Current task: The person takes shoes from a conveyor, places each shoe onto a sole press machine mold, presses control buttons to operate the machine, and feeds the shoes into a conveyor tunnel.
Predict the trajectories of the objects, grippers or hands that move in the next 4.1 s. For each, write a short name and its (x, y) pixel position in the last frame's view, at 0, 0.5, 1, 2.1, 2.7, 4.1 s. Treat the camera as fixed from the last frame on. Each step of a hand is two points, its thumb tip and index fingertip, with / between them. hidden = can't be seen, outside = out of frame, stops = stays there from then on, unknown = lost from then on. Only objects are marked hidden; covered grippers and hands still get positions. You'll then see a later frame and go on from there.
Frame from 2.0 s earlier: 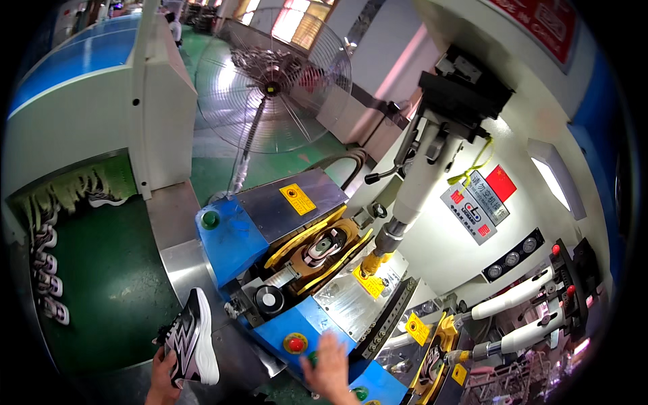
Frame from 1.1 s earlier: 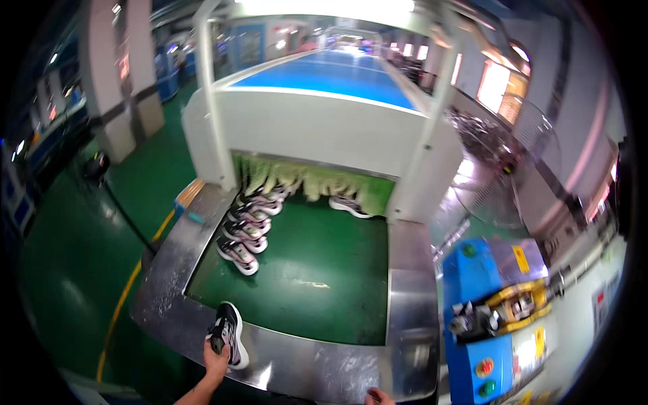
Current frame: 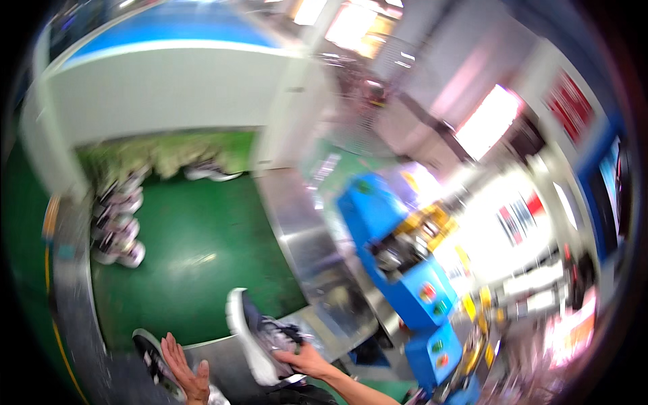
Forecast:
black and pink sneaker with white sole: (265, 339) (417, 366) (459, 379) (459, 319) (458, 325) (458, 325)
black and pink sneaker with white sole: (478, 326) (478, 326) (473, 317) (399, 337) (382, 347) (240, 344)
left hand: (202, 364)/(162, 340) (435, 371)/(433, 356) (475, 320)/(477, 307) (405, 353)/(392, 352) (376, 357)/(373, 352) (169, 374)/(145, 368)
right hand: (275, 355)/(277, 341) (438, 381)/(434, 370) (475, 390)/(474, 392) (476, 313)/(484, 310) (475, 313)/(483, 306) (243, 368)/(255, 349)

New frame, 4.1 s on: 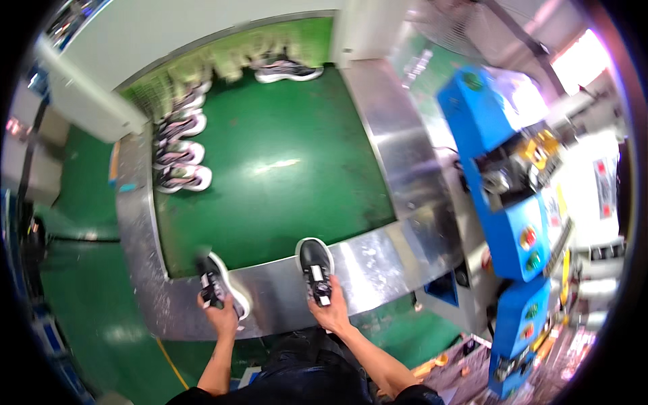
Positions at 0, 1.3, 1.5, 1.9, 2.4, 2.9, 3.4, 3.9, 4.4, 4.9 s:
black and pink sneaker with white sole: (538, 180) (538, 180) (538, 180) (538, 180) (538, 180) (538, 180) (527, 168) (498, 208) (261, 340) (220, 311)
black and pink sneaker with white sole: (316, 271) outside outside hidden hidden hidden hidden hidden hidden hidden
black and pink sneaker with white sole: (183, 178) (183, 178) (183, 178) (183, 178) (183, 178) (183, 178) (183, 178) (183, 178) (183, 178) (174, 197)
left hand: (227, 302)/(202, 294) outside outside outside/(393, 403) (432, 379)/(435, 374) (525, 264)/(528, 249) (524, 167)/(525, 152) (489, 218)/(482, 203) (267, 348)/(243, 349) (235, 322)/(212, 316)
right hand: (312, 302)/(332, 280) outside outside outside (473, 362)/(468, 358) (489, 350)/(484, 364) (515, 288)/(507, 298) (496, 297)/(489, 303) (450, 327)/(446, 337) (183, 206)/(187, 184)

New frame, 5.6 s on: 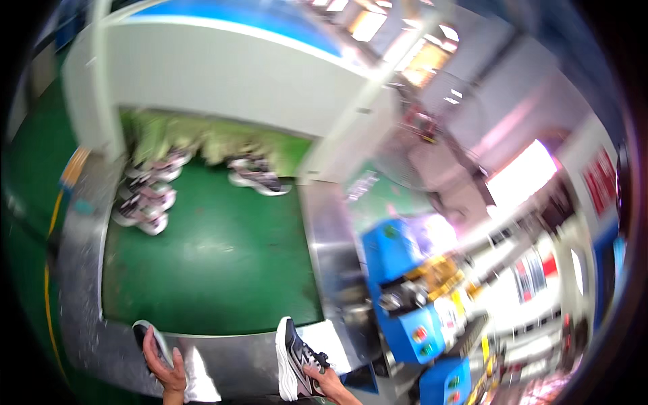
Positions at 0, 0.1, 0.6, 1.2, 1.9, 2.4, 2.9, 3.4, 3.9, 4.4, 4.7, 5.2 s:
black and pink sneaker with white sole: (152, 346) (152, 346) (152, 346) (152, 346) (152, 346) (152, 346) (152, 346) (152, 346) (152, 346) (152, 346) (158, 367) (216, 313)
black and pink sneaker with white sole: hidden hidden (472, 369) (472, 369) (468, 367) (460, 379) (413, 376) (390, 372) (362, 388) (283, 375) (259, 354) (334, 366)
black and pink sneaker with white sole: (302, 361) (306, 351) (417, 374) (430, 397) outside (469, 374) (466, 363) stops
left hand: (179, 355)/(152, 334) (216, 342)/(190, 314) (366, 365)/(359, 358) (445, 394)/(438, 379) (468, 370)/(467, 357) (454, 390)/(448, 379) (412, 386)/(401, 383) (383, 372)/(377, 371) (353, 395)/(341, 388) (287, 396)/(256, 379) (177, 378)/(156, 373) (242, 344)/(236, 326)
right hand: (301, 367)/(301, 365) (308, 374)/(308, 368) outside/(426, 387) outside outside (478, 371)/(473, 370) (470, 359)/(475, 361) (469, 356)/(477, 350) (404, 381)/(411, 370) (344, 396)/(352, 375) (258, 380)/(275, 356) (327, 391)/(322, 375)

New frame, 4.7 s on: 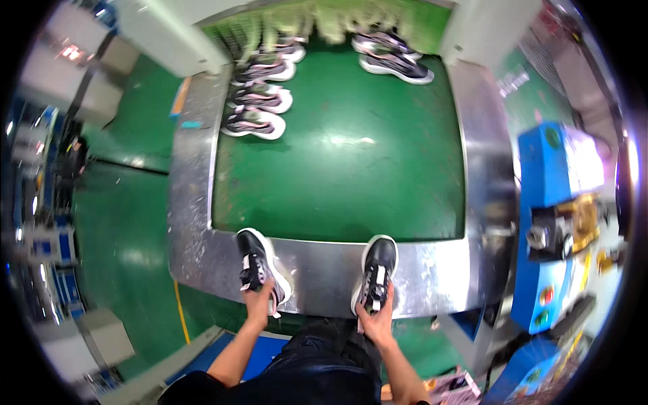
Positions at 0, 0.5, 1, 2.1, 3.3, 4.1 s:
black and pink sneaker with white sole: (261, 269) (378, 244) outside hidden hidden hidden
black and pink sneaker with white sole: (376, 275) (481, 348) outside hidden hidden hidden
black and pink sneaker with white sole: (396, 67) (396, 67) (396, 67) (396, 67) (355, 305) (518, 297)
left hand: (273, 287)/(251, 279) (358, 264)/(358, 239) outside (286, 248)/(285, 238) (325, 250)/(348, 262) (471, 298)/(474, 284)
right hand: (362, 305)/(393, 280) (428, 359)/(433, 330) outside (399, 358)/(413, 343) (381, 346)/(376, 328) (541, 349)/(543, 336)

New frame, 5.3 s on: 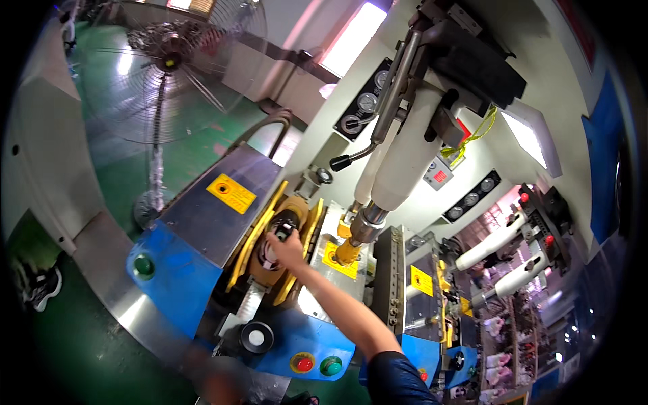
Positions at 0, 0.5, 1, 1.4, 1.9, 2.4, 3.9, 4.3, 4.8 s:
black and pink sneaker with white sole: hidden hidden (462, 339) hidden hidden hidden (437, 314) (392, 400) outside
black and pink sneaker with white sole: (279, 235) (302, 262) (302, 262) (302, 262) hidden hidden hidden hidden hidden
black and pink sneaker with white sole: hidden hidden hidden hidden hidden hidden (461, 366) (431, 311) (423, 303)
left hand: (234, 389)/(223, 376) outside/(253, 400) outside unknown
right hand: (265, 233)/(276, 231) (332, 401)/(340, 378) outside unknown

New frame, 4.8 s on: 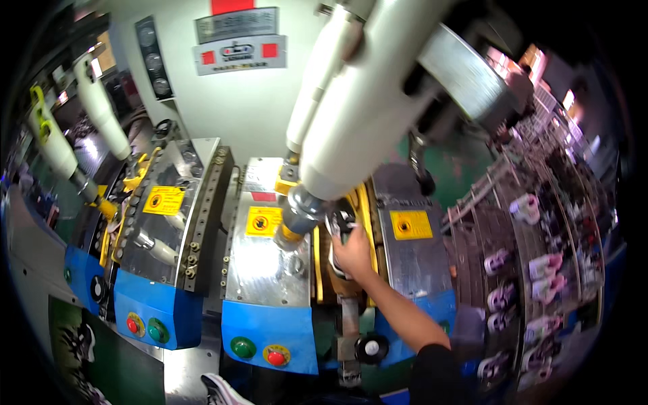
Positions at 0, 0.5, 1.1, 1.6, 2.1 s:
black and pink sneaker with white sole: (225, 391) (235, 383) outside (199, 396) (199, 396)
black and pink sneaker with white sole: (342, 238) (318, 264) (318, 264) hidden hidden
left hand: outside (226, 393)/(232, 391) outside outside outside
right hand: (337, 238)/(356, 223) (219, 330)/(220, 302) outside outside (85, 355)/(77, 346)

